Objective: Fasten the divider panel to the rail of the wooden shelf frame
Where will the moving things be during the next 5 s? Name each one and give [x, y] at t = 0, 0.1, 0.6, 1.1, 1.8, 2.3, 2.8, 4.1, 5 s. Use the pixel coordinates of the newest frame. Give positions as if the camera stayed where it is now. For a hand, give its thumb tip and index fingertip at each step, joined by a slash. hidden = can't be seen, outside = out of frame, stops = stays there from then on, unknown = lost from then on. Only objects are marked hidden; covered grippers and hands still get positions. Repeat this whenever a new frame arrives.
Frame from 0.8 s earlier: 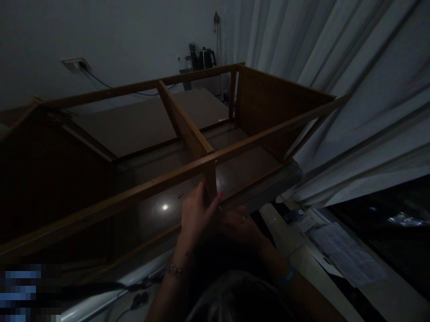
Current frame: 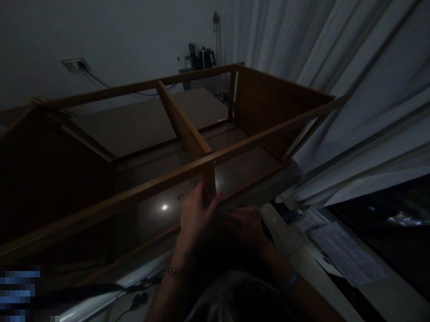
right hand: [227, 221]/[228, 216] [227, 222]/[231, 219] [225, 219]/[228, 226] [222, 221]/[226, 220] [219, 227]/[221, 218] [220, 223]/[223, 217] [219, 222]/[225, 220] [221, 217]/[220, 232] [218, 223]/[222, 230]

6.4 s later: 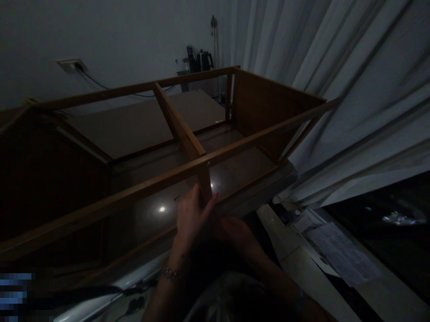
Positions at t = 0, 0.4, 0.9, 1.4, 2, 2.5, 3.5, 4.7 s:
right hand: [221, 219]/[219, 228] [223, 221]/[221, 215] [221, 222]/[223, 217] [221, 227]/[211, 222] [216, 225]/[212, 225] [223, 227]/[218, 218] [225, 224]/[217, 210] [220, 227]/[217, 219]

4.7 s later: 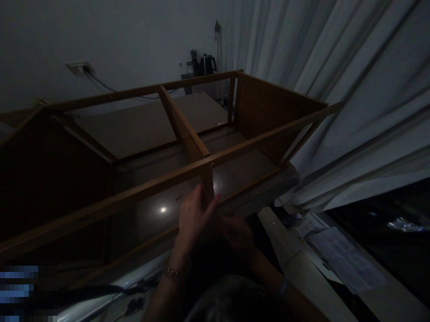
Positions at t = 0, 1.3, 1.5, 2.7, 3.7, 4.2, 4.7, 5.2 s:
right hand: [221, 228]/[218, 220] [218, 229]/[222, 209] [222, 230]/[221, 216] [227, 228]/[216, 221] [222, 225]/[221, 214] [224, 223]/[226, 226] [223, 231]/[215, 230] [222, 230]/[219, 229]

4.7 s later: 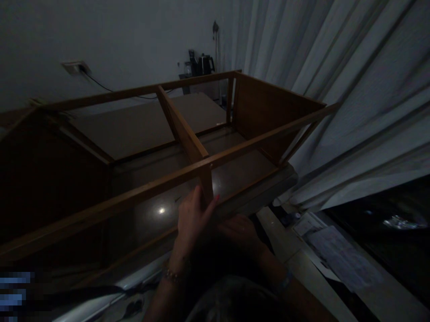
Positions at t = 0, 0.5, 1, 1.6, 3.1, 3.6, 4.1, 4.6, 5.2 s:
right hand: [223, 232]/[215, 231] [222, 231]/[219, 230] [221, 229]/[219, 224] [231, 227]/[220, 222] [222, 229]/[218, 227] [224, 229]/[217, 226] [220, 231]/[217, 232] [224, 232]/[221, 220] [227, 230]/[218, 221]

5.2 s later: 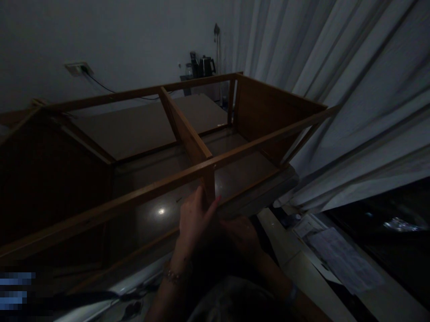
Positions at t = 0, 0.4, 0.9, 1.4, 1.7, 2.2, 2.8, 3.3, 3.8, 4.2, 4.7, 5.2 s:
right hand: [228, 231]/[220, 222] [225, 229]/[218, 223] [228, 224]/[225, 220] [229, 228]/[223, 224] [227, 229]/[221, 226] [222, 234]/[216, 233] [222, 233]/[218, 228] [227, 233]/[220, 232] [225, 234]/[220, 231] [219, 233]/[215, 229] [226, 228]/[220, 227] [228, 227]/[227, 226]

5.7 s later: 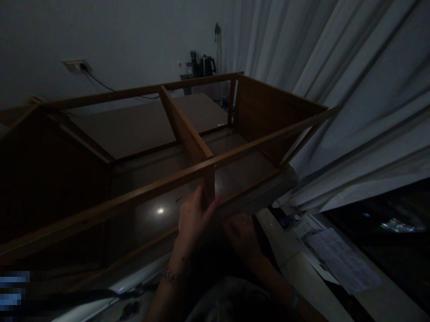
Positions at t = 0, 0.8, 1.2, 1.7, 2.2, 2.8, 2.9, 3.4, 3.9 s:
right hand: [226, 223]/[225, 225] [226, 226]/[224, 222] [224, 222]/[223, 234] [220, 233]/[218, 226] [228, 225]/[222, 220] [224, 227]/[224, 224] [225, 228]/[227, 227] [226, 224]/[225, 232] [223, 231]/[217, 229]

